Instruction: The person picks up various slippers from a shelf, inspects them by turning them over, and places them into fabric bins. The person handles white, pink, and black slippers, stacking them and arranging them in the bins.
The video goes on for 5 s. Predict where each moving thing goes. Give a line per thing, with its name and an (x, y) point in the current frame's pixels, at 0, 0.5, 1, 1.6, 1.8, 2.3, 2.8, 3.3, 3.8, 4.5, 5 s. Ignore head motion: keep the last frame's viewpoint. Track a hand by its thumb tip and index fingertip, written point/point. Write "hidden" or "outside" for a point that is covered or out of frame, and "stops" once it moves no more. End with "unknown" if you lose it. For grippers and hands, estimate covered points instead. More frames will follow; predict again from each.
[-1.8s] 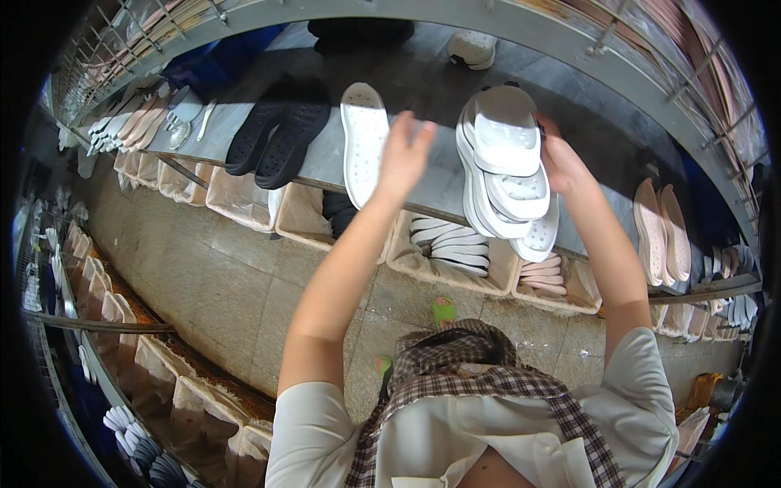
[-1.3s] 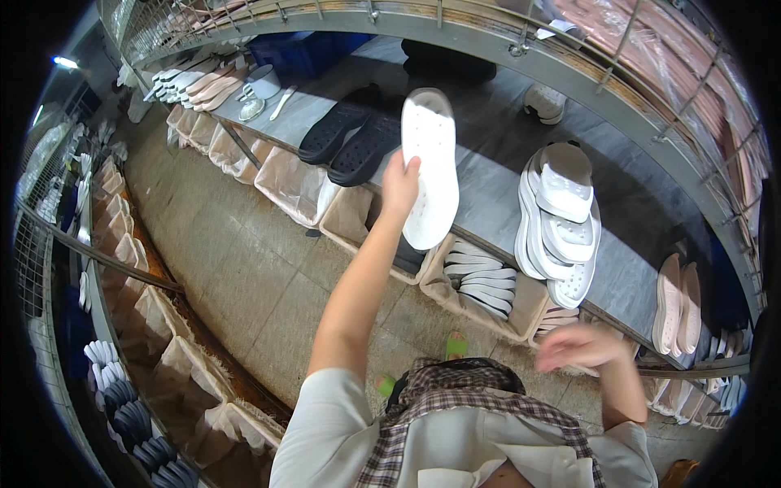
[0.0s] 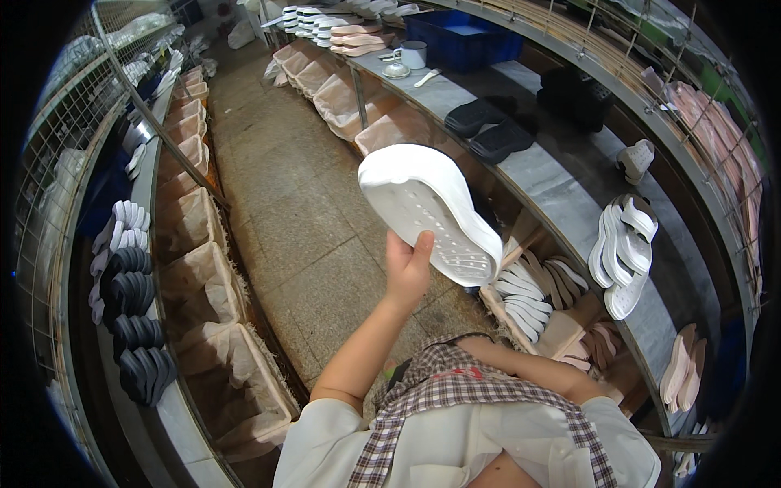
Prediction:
single white slipper sole: (430, 213) (438, 264) (459, 292) (454, 258) (456, 258) (450, 260) (412, 238) (487, 228) (635, 316) (691, 415) (697, 402)
red pen: hidden (613, 246) (503, 131) (569, 229) (521, 269) (516, 269) hidden hidden hidden hidden hidden
left hand: (427, 233)/(419, 209) (426, 240)/(425, 242) (445, 274)/(444, 266) (444, 253)/(442, 241) (452, 251)/(443, 232) (446, 252)/(436, 234) (407, 222)/(398, 211) (494, 212)/(485, 199) (589, 302)/(595, 269) (562, 313)/(565, 296) (536, 324)/(541, 310)
right hand: (462, 353)/(460, 351) (580, 230)/(586, 247) (518, 158)/(516, 172) (571, 244)/(560, 244) (524, 276)/(515, 284) (518, 274)/(507, 281) (479, 363)/(482, 368) (485, 340)/(486, 333) (617, 392)/(638, 385) (679, 436)/(674, 440) (703, 414)/(705, 415)

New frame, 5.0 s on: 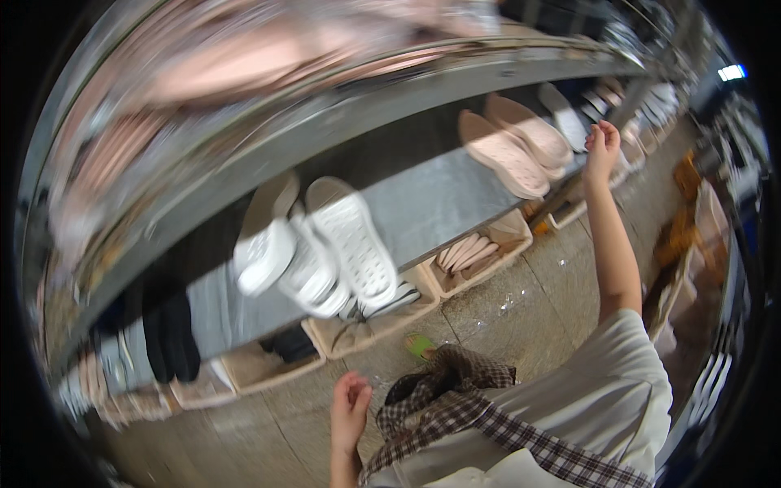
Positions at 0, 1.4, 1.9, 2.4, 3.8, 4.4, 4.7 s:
pair of white soles with black tread: hidden (210, 158) (248, 435) (279, 465) (246, 485) (242, 465) (245, 463)
left hand: (368, 389)/(356, 372) (312, 420)/(290, 416) (236, 453)/(233, 434) (278, 469)/(268, 456) outside/(244, 485) outside/(259, 482) outside/(247, 485)
right hand: (593, 128)/(595, 125) (231, 125)/(231, 131) (243, 444)/(224, 416) (241, 485)/(237, 472) outside/(238, 482) outside/(238, 465) outside/(239, 458)

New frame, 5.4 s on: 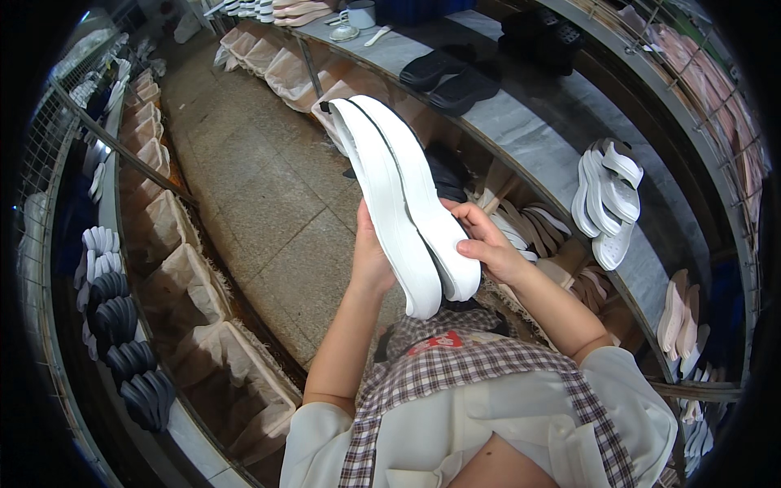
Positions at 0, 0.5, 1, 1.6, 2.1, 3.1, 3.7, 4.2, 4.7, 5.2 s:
pair of white soles with black tread: (403, 205) (402, 203) (422, 205) (446, 238) (393, 211) (420, 234) (432, 242) (455, 240) (429, 251) (401, 271)
stack of white slipper soles: (607, 188) (607, 188) (607, 188) (607, 188) (607, 188) (607, 188) (595, 203) (603, 208) (610, 201) (559, 250)
left hand: (398, 207)/(393, 186) (404, 214)/(383, 180) (411, 229)/(389, 193) (426, 249)/(407, 230) (394, 215)/(404, 199) (427, 217)/(453, 212) (429, 232)/(446, 232) (450, 226)/(463, 225) (421, 240)/(435, 238) (396, 266)/(387, 260)
right hand: (457, 241)/(446, 220) (456, 263)/(453, 223) (465, 263)/(454, 205) (446, 256)/(442, 201) (449, 257)/(434, 192) (522, 209)/(512, 195) (627, 145)/(620, 147) (608, 140)/(601, 137) (616, 142)/(609, 141) (607, 171)/(601, 178)

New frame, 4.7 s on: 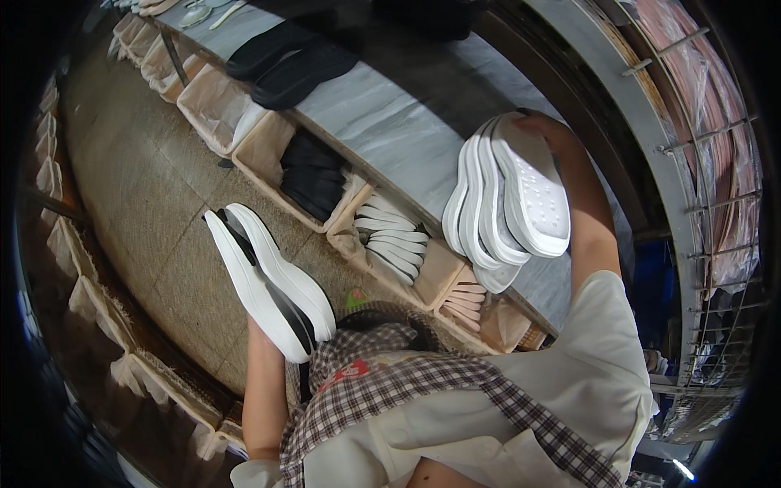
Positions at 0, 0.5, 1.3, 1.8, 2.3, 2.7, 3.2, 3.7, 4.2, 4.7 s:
pair of white soles with black tread: (270, 282) (254, 297) (283, 317) (313, 320) (342, 337) (346, 345) (354, 321) (412, 249) (460, 151) hidden
stack of white slipper soles: (506, 193) (432, 271) (352, 334) (442, 169) (443, 167) (438, 178) (403, 182) (403, 182) (403, 182) hidden
left hand: (258, 270)/(275, 264) (245, 295)/(241, 283) (281, 319)/(264, 308) (316, 322)/(292, 325) (336, 323)/(310, 331) (331, 329)/(307, 335) (340, 337)/(323, 314) (377, 265)/(377, 251) (389, 270)/(389, 268) (386, 273)/(387, 270)
right hand: (518, 122)/(509, 120) (495, 175)/(487, 179) (390, 336)/(391, 310) (456, 184)/(467, 168) (462, 190)/(473, 176) (433, 167)/(443, 156) (408, 223)/(409, 204) (432, 249)/(437, 229) (458, 165)/(469, 153) (434, 159)/(442, 145)

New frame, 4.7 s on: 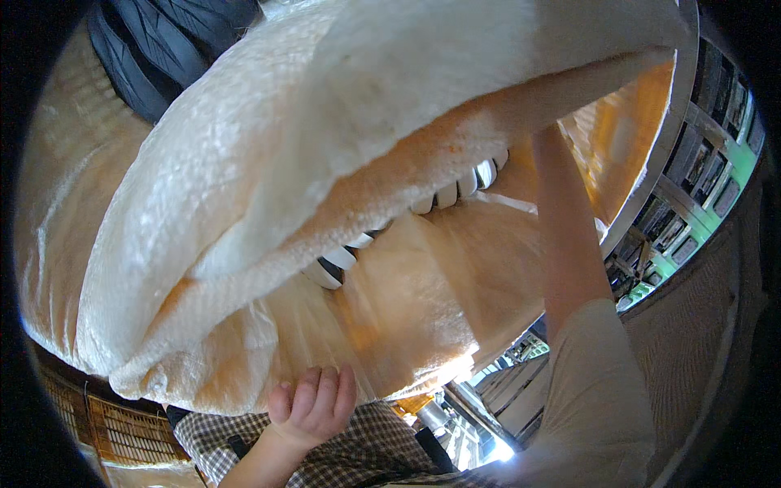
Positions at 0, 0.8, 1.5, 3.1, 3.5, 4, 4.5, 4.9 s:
left hand: (338, 382)/(339, 374) (360, 385)/(367, 372) unknown
right hand: (509, 67)/(538, 58) (421, 113)/(449, 91) unknown

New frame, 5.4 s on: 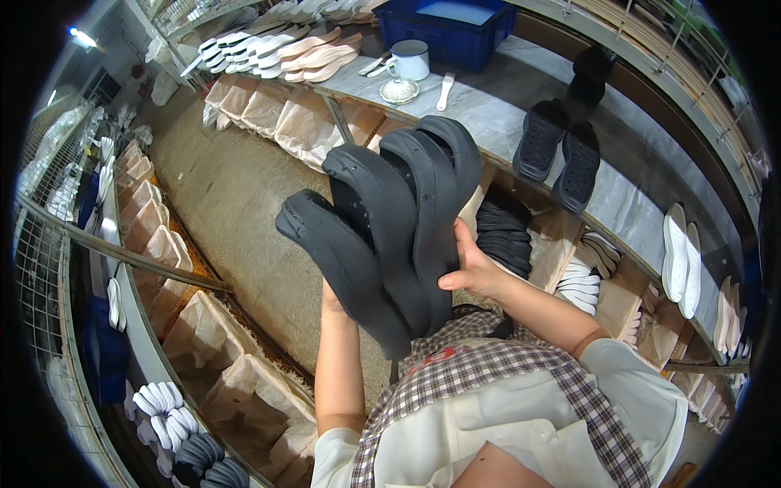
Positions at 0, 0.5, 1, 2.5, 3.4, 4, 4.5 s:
stack of black slipper soles: (388, 232) (404, 245) (407, 282) (390, 243) (388, 234) (390, 260) (379, 267)
left hand: (340, 247)/(355, 220) (362, 229)/(371, 219) (394, 257)/(417, 244) (363, 243)/(389, 227) (348, 260)/(355, 236) (356, 265)/(377, 250) (355, 285)/(373, 263)
right hand: (439, 280)/(435, 216) (445, 219)/(422, 238) (452, 251)/(430, 280) (429, 263)/(444, 214) (445, 258)/(445, 186) (453, 243)/(440, 237) (463, 228)/(433, 220)

